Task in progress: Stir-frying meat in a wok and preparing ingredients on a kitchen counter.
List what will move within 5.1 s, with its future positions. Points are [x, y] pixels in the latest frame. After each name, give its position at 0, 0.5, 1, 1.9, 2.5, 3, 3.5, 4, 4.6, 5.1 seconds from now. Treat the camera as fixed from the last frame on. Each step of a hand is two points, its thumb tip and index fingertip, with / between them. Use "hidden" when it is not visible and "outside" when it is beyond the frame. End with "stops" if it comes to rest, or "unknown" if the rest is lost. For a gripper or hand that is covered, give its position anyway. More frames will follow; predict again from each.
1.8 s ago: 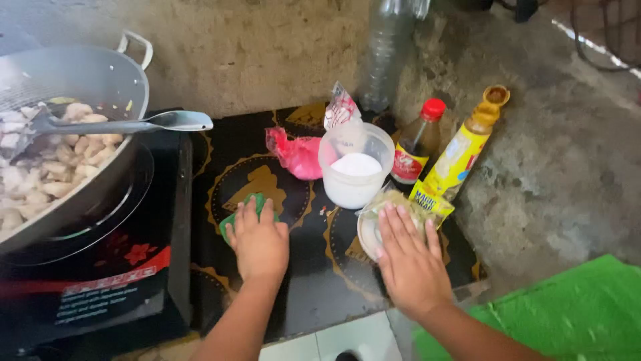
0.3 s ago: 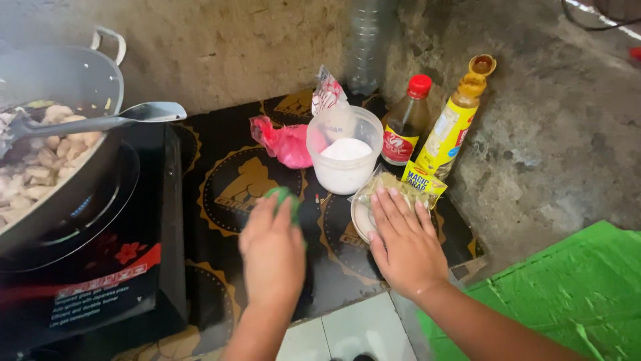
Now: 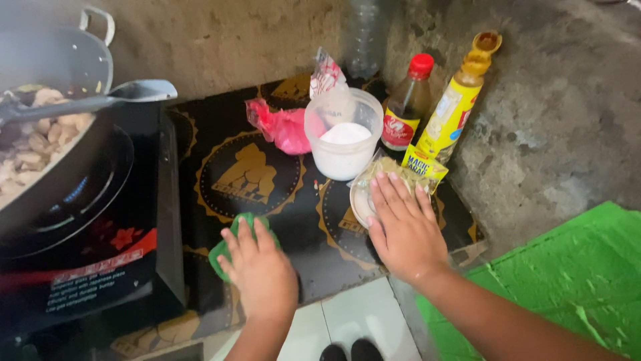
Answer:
green cloth: [240, 241] [294, 199] [275, 246] outside outside outside outside outside outside outside
metal spatula: [80, 104] [80, 104] [80, 104] [80, 104] [48, 105] [78, 80] [67, 69] [75, 53] [6, 45] [156, 88]
metal wok with meat: [20, 125] [20, 125] [20, 125] [20, 125] [11, 131] [12, 137] [21, 136] [35, 129] [12, 122] [8, 122]
left hand: [274, 251]/[253, 220] [289, 205]/[283, 178] [250, 224]/[254, 194] outside outside outside outside outside outside outside
right hand: [373, 220]/[375, 181] [373, 218]/[376, 178] [381, 226]/[378, 183] [58, 130]/outside outside outside outside outside/[49, 48] outside [144, 80]/[125, 56]

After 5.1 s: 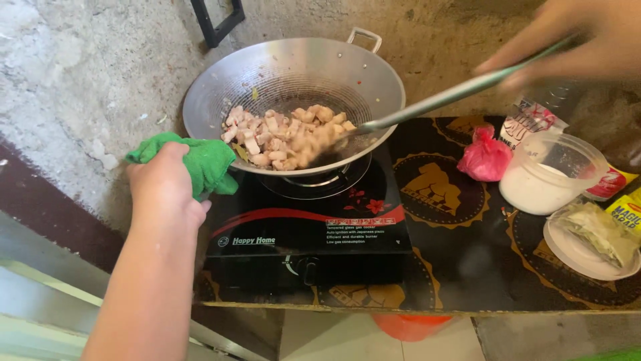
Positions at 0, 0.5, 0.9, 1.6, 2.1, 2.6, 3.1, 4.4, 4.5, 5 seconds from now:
green cloth: [195, 163] [192, 167] [195, 163] [199, 169] [224, 184] [230, 183] [232, 178] [232, 178] [237, 177] [238, 179]
metal spatula: [431, 103] [341, 109] [313, 97] [356, 151] [311, 171] [305, 189] [309, 131] [252, 134] [263, 151] [371, 137]
metal wok with meat: [294, 107] [289, 107] [289, 103] [289, 109] [276, 115] [276, 119] [281, 117] [270, 117] [276, 116] [286, 116]
left hand: [183, 143]/[160, 141] [179, 146]/[174, 144] [178, 142]/[165, 143] [187, 149]/[186, 148] [207, 162]/[204, 165] [209, 165]/[201, 167] [210, 160]/[212, 163] [206, 162]/[205, 169] [210, 160]/[201, 167] [213, 162]/[212, 164]
right hand: [511, 95]/[485, 77] [387, 125]/[386, 108] [357, 114]/[349, 113] [395, 187]/[378, 156] [381, 184]/[389, 161] [372, 186]/[371, 172] [389, 140]/[396, 116] [308, 148]/[309, 129] [330, 164]/[329, 137] [517, 91]/[514, 68]

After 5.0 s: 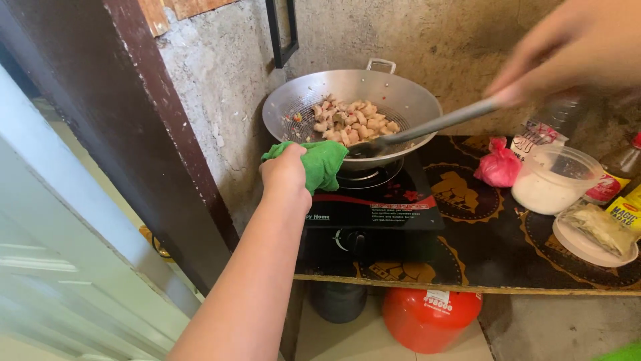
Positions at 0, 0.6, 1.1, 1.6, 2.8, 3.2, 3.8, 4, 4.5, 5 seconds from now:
green cloth: [314, 162] [315, 163] [315, 165] [295, 154] [296, 155] [301, 157] stops
metal spatula: [431, 126] [385, 107] [391, 121] [502, 101] [410, 113] [397, 116] [376, 121] [379, 102] [380, 119] [473, 108]
left hand: [301, 147]/[292, 151] [301, 146]/[294, 152] [300, 149]/[283, 158] [278, 141]/[270, 145] [280, 139]/[275, 141] [285, 142]/[285, 145] [288, 143]/[287, 147] [289, 144]/[283, 147] stops
right hand: [539, 93]/[535, 80] [420, 123]/[424, 117] [427, 131]/[432, 125] [578, 91]/[567, 74] [475, 110]/[474, 95] unknown

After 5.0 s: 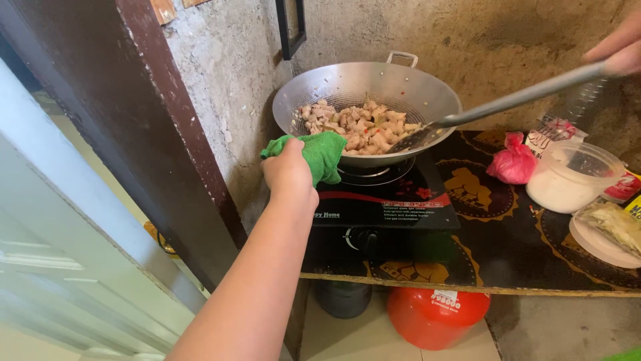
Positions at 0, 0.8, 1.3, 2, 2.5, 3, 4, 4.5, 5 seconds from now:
green cloth: [314, 154] [314, 157] [307, 154] [313, 159] [346, 162] [316, 158] [294, 150] [295, 149] [300, 150]
metal spatula: [501, 103] [372, 115] [441, 88] [467, 97] [501, 104] [453, 91] [413, 82] [499, 95] [417, 123]
left hand: [297, 140]/[290, 146] [297, 140]/[283, 144] [293, 137]/[287, 142] [300, 140]/[297, 143] [329, 150]/[307, 167] [300, 144]/[292, 153] [280, 131]/[268, 151] [281, 133]/[280, 144] [285, 134]/[286, 146]
right hand: [517, 106]/[515, 93] [412, 126]/[411, 115] [497, 121]/[489, 125] [500, 148]/[495, 174] [527, 93]/[532, 116] [486, 88]/[502, 98] [477, 76]/[453, 55] [583, 87]/[552, 70] [473, 139]/[460, 117]

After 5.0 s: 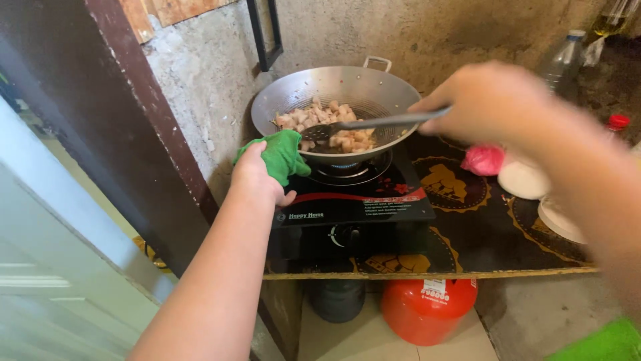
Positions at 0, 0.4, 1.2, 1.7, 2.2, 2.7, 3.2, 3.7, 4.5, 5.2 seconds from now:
green cloth: [277, 155] [283, 157] [282, 157] [278, 157] [274, 155] [275, 155] [279, 158] [278, 156] [281, 154] [256, 169]
metal spatula: [381, 121] [382, 115] [384, 116] [428, 90] [358, 96] [393, 112] [418, 121] [364, 106] [388, 118] [434, 112]
left hand: [261, 141]/[265, 153] [266, 142]/[270, 149] [263, 143]/[267, 151] [259, 142]/[262, 151] [257, 138]/[259, 151] [258, 139]/[260, 147] [263, 142]/[263, 149] [262, 142]/[259, 149] [259, 138]/[265, 142] [237, 152]/[246, 149]
right hand: [431, 133]/[419, 114] [440, 109]/[424, 94] [422, 117]/[417, 105] [451, 83]/[463, 88] [388, 101]/[384, 93] [457, 124]/[432, 106] [481, 119]/[458, 103] [402, 127]/[396, 109] [442, 135]/[421, 114] [488, 137]/[474, 110]

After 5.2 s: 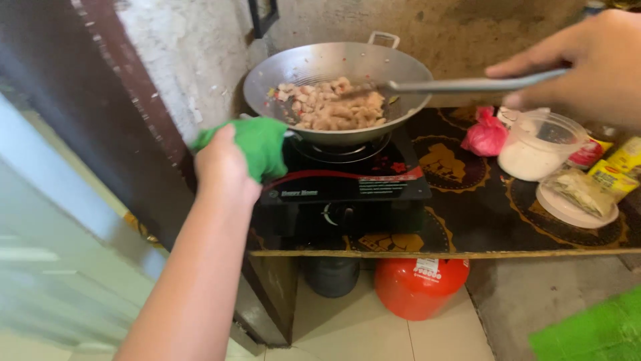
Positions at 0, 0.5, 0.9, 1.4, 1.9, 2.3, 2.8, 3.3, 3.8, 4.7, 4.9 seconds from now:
green cloth: [252, 144] [403, 202] [364, 192] [319, 243] outside hidden hidden hidden hidden hidden hidden
metal spatula: [446, 86] [407, 110] [420, 112] [420, 112] hidden hidden hidden hidden hidden hidden hidden
left hand: [232, 125]/[242, 122] [389, 177]/[396, 178] [357, 173]/[353, 173] [299, 227]/[311, 225] outside unknown
right hand: [504, 115]/[490, 84] [460, 125]/[459, 98] [482, 207]/[470, 207] [343, 243]/[334, 240] outside outside unknown

